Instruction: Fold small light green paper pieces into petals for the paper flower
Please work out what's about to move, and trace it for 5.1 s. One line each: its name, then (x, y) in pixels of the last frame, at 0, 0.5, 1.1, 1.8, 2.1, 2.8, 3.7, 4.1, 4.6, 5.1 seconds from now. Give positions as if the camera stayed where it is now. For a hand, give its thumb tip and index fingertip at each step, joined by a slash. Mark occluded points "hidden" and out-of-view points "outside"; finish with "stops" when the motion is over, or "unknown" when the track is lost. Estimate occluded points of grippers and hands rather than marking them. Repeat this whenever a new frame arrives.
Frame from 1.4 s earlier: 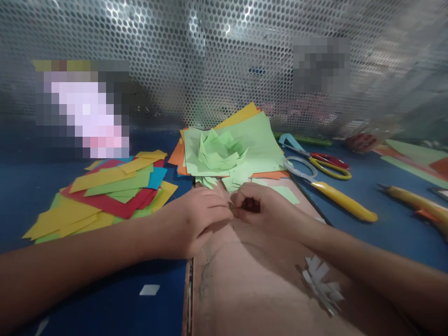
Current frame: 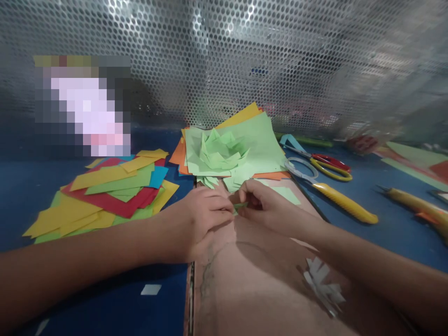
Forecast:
right hand: (248, 209)/(247, 205) (252, 212)/(239, 207) (250, 214)/(245, 213) (246, 213)/(239, 218) (247, 211)/(238, 218) (246, 213)/(239, 216) (247, 217)/(243, 223) (250, 218)/(244, 223) (248, 223)/(246, 231) (247, 224)/(248, 233)

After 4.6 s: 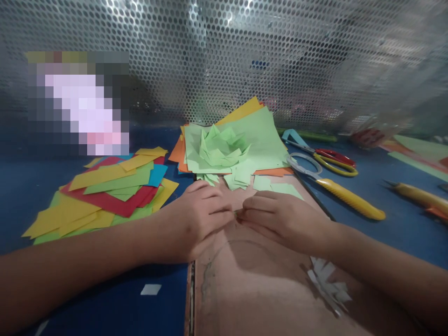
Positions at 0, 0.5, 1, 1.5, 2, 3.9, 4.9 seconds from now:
small light green folded paper petal: (237, 214) (234, 214) (233, 213) (234, 213) (239, 214) (236, 217) (242, 195)
left hand: (223, 229)/(232, 224) (219, 225)/(231, 222) (220, 215)/(219, 220) (223, 223)/(231, 221) (232, 212)/(229, 215) (232, 219)/(227, 228) (236, 204)/(232, 207)
right hand: (249, 221)/(247, 229) (249, 223)/(250, 231) (250, 220)/(249, 230) (249, 218)/(246, 228) (239, 215)/(233, 214) (246, 220)/(238, 223) (241, 204)/(246, 209)

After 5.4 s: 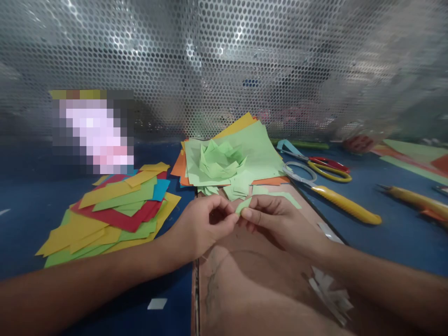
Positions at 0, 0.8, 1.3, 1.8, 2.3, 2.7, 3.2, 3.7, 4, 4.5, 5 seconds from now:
small light green folded paper petal: (242, 207) (242, 214) (231, 197) (213, 189) (210, 191) (210, 191) hidden hidden hidden hidden hidden
small light green paper square: (288, 199) (288, 199) (288, 199) (288, 199) (288, 199) (288, 199) (285, 204) (280, 202) (252, 206) (234, 232) (232, 241)
left hand: (236, 217)/(232, 219) (236, 230)/(229, 219) (215, 197)/(219, 198) (197, 193)/(210, 194) (198, 196)/(206, 201) (197, 199)/(210, 196) (197, 200)/(213, 191) (221, 237)/(239, 236) (239, 221)/(243, 212) (241, 231)/(239, 216) (244, 235)/(238, 228)
right hand: (243, 212)/(244, 222) (243, 215)/(234, 205) (240, 195)/(231, 199) (219, 189)/(220, 193) (219, 193)/(212, 195) (220, 194)/(219, 191) (284, 211)/(270, 194) (290, 205)/(283, 203) (277, 207)/(267, 209) (251, 230)/(243, 228) (243, 229)/(248, 229)

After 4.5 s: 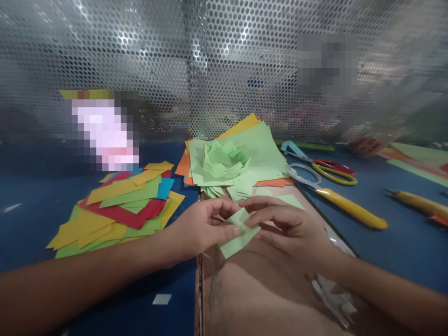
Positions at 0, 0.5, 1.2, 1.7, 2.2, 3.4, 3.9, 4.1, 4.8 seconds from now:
small light green paper square: (238, 232) (236, 241) (235, 243) (237, 239) (242, 236) (245, 235) (245, 234) (244, 234) (244, 229)
left hand: (245, 231)/(243, 216) (248, 235)/(241, 229) (241, 227)/(239, 234) (245, 230)/(238, 231) (245, 228)/(237, 228) (168, 156)/(150, 169) (221, 193)/(214, 198) (243, 223)/(238, 226) (247, 224)/(230, 224)
right hand: (255, 230)/(247, 228) (247, 229)/(252, 230) (244, 224)/(252, 228) (248, 232)/(244, 216) (246, 234)/(248, 237) (248, 232)/(252, 235) (247, 228)/(253, 234) (247, 225)/(250, 232) (246, 226)/(252, 230)

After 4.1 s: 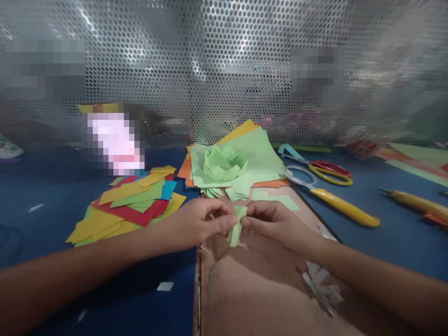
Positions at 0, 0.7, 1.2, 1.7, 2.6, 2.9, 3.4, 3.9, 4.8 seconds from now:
left hand: (237, 219)/(234, 222) (242, 220)/(227, 221) (241, 226)/(227, 226) (240, 228)/(230, 228) (236, 226)/(233, 224) (233, 223)/(244, 220) (229, 222)/(244, 215) (230, 227)/(251, 212) (231, 227)/(243, 215)
right hand: (241, 221)/(245, 228) (240, 221)/(246, 225) (240, 221)/(250, 224) (239, 225)/(252, 225) (241, 212)/(251, 223) (244, 209)/(252, 223) (244, 206)/(246, 213) (245, 211)/(253, 211) (243, 222)/(245, 224)

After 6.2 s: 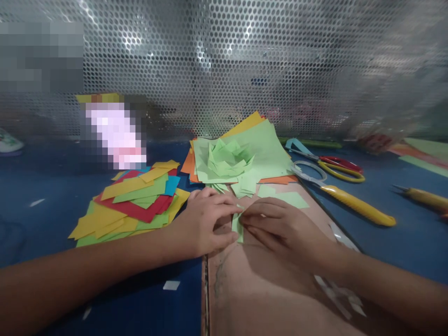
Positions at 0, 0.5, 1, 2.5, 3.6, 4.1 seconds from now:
small light green paper square: (238, 226) (239, 224) (238, 226) (242, 223) (242, 214) (241, 213)
left hand: (238, 236)/(245, 212) (237, 236)/(244, 212) (238, 238)/(244, 212) (239, 232)/(249, 202) (232, 226)/(248, 215) (235, 225)/(239, 230)
right hand: (252, 228)/(239, 230) (256, 251)/(242, 258) (253, 220)/(239, 220) (258, 215)/(244, 214) (252, 225)/(250, 230) (249, 229)/(244, 234)

